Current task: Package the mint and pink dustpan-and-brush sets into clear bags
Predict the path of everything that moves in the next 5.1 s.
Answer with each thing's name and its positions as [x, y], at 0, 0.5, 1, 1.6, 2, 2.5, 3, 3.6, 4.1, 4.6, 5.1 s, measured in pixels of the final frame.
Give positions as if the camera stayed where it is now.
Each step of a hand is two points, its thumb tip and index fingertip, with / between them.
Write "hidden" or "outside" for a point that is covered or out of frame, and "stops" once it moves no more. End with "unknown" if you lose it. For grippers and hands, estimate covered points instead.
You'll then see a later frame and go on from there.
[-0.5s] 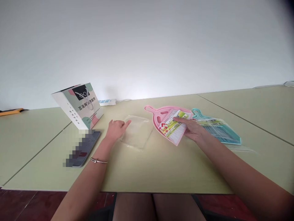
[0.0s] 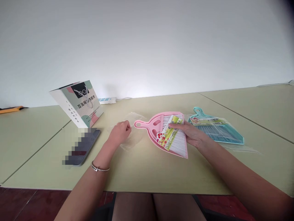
pink dustpan: [164, 132] [158, 131] [153, 127] [159, 124] [152, 133] [154, 173] [159, 169] [154, 158] [156, 163] [154, 164] [161, 159]
pink brush: [163, 131] [156, 129] [152, 125] [157, 120] [150, 129] [153, 169] [158, 164] [154, 154] [155, 159] [154, 159] [160, 155]
colorful label card: [169, 133] [160, 132] [160, 133] [162, 126] [152, 133] [151, 169] [156, 167] [153, 157] [156, 163] [155, 164] [159, 160]
clear plastic bag: [133, 129] [136, 119] [145, 119] [151, 113] [148, 122] [152, 160] [159, 166] [154, 167] [156, 164] [155, 173] [164, 172]
left hand: [129, 127]/[129, 130] [149, 130]/[151, 130] [152, 132]/[154, 132] [139, 125]/[129, 115] [150, 140]/[147, 133] [137, 172]/[141, 164] [138, 187]/[127, 163] [140, 208]/[134, 169] [135, 186]/[139, 188] [133, 174]/[134, 171] [148, 143]/[141, 144]
right hand: [167, 126]/[167, 120] [160, 127]/[161, 123] [158, 126]/[158, 124] [165, 121]/[167, 118] [161, 127]/[160, 126] [188, 185]/[178, 151] [189, 180]/[190, 162] [187, 196]/[181, 182] [188, 178]/[186, 182] [182, 186]/[178, 184] [199, 203]/[193, 198]

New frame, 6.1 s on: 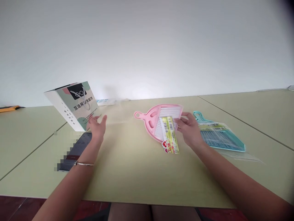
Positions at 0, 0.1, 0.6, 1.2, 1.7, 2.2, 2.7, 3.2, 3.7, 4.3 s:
pink dustpan: [160, 122] [164, 115] [141, 130] [125, 146] [116, 124] [122, 126] [126, 127] stops
pink brush: [158, 121] [163, 114] [139, 128] [133, 141] [143, 130] [147, 125] stops
mint dustpan: [219, 135] [219, 135] [219, 135] [219, 135] [219, 135] [219, 135] [212, 133] [184, 129] [143, 125] [183, 111]
mint brush: [216, 133] [216, 133] [216, 133] [216, 133] [216, 133] [216, 133] [210, 131] [181, 125] [141, 121] [180, 108]
colorful label card: [169, 135] [170, 139] [170, 150] stops
colorful label card: [213, 127] [213, 127] [213, 127] [213, 127] [213, 127] [213, 127] [203, 126] [175, 120] [136, 117] [169, 117]
clear plastic bag: [223, 140] [223, 140] [223, 140] [223, 140] [223, 140] [223, 140] [216, 138] [189, 135] [145, 131] [113, 116]
left hand: [107, 115]/[100, 117] [111, 118]/[99, 117] [126, 124]/[129, 114] [126, 133]/[128, 123] [115, 119]/[106, 118] [118, 133]/[122, 133] [114, 134]/[123, 130] [130, 120]/[130, 114] [128, 118]/[122, 122] [102, 116]/[98, 118]
right hand: [172, 119]/[178, 117] [176, 116]/[182, 114] [159, 124]/[163, 122] [132, 140]/[135, 134] unknown

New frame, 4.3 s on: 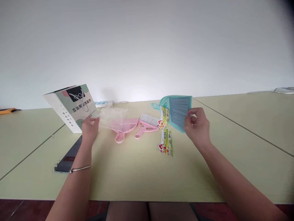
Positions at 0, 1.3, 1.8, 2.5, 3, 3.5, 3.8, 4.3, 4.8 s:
mint dustpan: [175, 112] [97, 115] [116, 124] [118, 127] [137, 137] [134, 136] [135, 136] [135, 135] [141, 137]
mint brush: [174, 110] [159, 100] [150, 125] [150, 126] [150, 126] [156, 121] [156, 119] [166, 118] [143, 131]
colorful label card: [164, 118] [183, 136] stops
left hand: [101, 118]/[97, 119] [104, 115]/[98, 112] [117, 122]/[108, 121] [96, 115]/[98, 111] [126, 122]/[129, 119] [126, 123]/[128, 120] [126, 124]/[129, 121] [127, 124]/[129, 120] [134, 126]/[135, 122]
right hand: [183, 117]/[187, 115] [154, 107]/[154, 101] [153, 130]/[144, 131] [156, 114]/[152, 115] [150, 124]/[149, 128] [154, 135]/[147, 127] [160, 121]/[154, 118] [170, 105]/[167, 113] [147, 122]/[149, 125]

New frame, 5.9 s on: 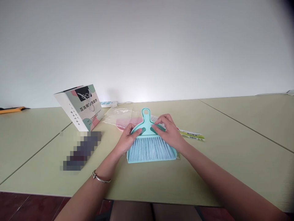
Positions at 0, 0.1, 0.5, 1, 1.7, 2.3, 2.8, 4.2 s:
mint dustpan: [150, 141] [150, 142] [150, 152] [146, 156] [146, 152] [146, 152] [147, 147] [149, 133]
mint brush: [149, 137] [149, 137] [147, 146] [144, 149] [144, 147] [144, 147] [145, 142] [146, 130]
colorful label card: [192, 135] [192, 135] [192, 135] [192, 135] [190, 134] [191, 135] [182, 105] [152, 131]
left hand: [143, 128]/[137, 132] [142, 128]/[136, 133] [144, 131]/[145, 133] [143, 130]/[143, 135] [141, 129]/[141, 132] [141, 128]/[140, 130] [140, 129]/[140, 129] [145, 128]/[139, 123]
right hand: [153, 125]/[155, 126] [154, 124]/[158, 123] [148, 131]/[144, 133] [146, 135]/[141, 136] [190, 139]/[195, 136] [189, 140]/[194, 135] [187, 110]/[185, 114] [151, 129]/[150, 126]

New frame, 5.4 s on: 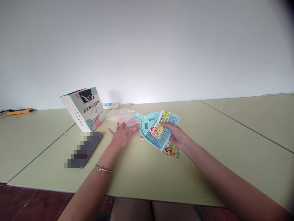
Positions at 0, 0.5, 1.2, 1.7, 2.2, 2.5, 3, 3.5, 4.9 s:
mint dustpan: [157, 129] [157, 126] [157, 122] [150, 125] [148, 126] [149, 129] [147, 129] [144, 126] [149, 116]
mint brush: [155, 127] [156, 125] [155, 119] [148, 122] [147, 123] [148, 126] [147, 128] [144, 125] [148, 115]
colorful label card: [160, 125] [161, 124] [160, 124] [152, 129] [148, 130] [148, 131] [143, 128] [139, 125] [145, 114]
clear plastic bag: [124, 118] [139, 116] [146, 114] [143, 115] [144, 117] [145, 120] [146, 125] [144, 125] [146, 122]
left hand: [134, 129]/[131, 124] [144, 135]/[143, 121] [139, 130]/[144, 131] [145, 131]/[143, 123] [144, 133]/[139, 122] [143, 134]/[142, 126] [137, 126]/[136, 127] [136, 134]/[135, 127] [141, 145]/[135, 116]
right hand: [160, 124]/[159, 122] [161, 125]/[161, 122] [161, 124]/[161, 119] [154, 128]/[154, 124] unknown

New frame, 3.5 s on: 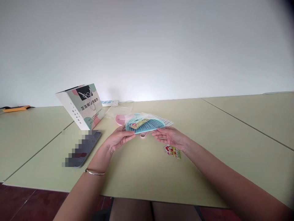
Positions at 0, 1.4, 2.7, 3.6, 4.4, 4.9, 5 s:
pink dustpan: [121, 120] [121, 120] [121, 120] [127, 121] [132, 126] [147, 141] [149, 132]
mint dustpan: [145, 124] [150, 114] [148, 116] hidden [203, 122] stops
mint brush: [145, 123] [150, 113] [147, 113] hidden [202, 120] stops
colorful label card: [140, 123] [147, 111] [148, 115] hidden [200, 119] stops
clear plastic bag: [145, 123] [147, 120] [148, 119] hidden [204, 124] stops
left hand: [136, 132]/[135, 125] [141, 143]/[135, 113] [137, 124]/[124, 110] [128, 132]/[127, 125] [110, 117]/[100, 105] [133, 123]/[132, 115] [137, 127]/[138, 119]
right hand: [156, 129]/[155, 130] [166, 124]/[163, 121] [156, 125]/[161, 120] unknown

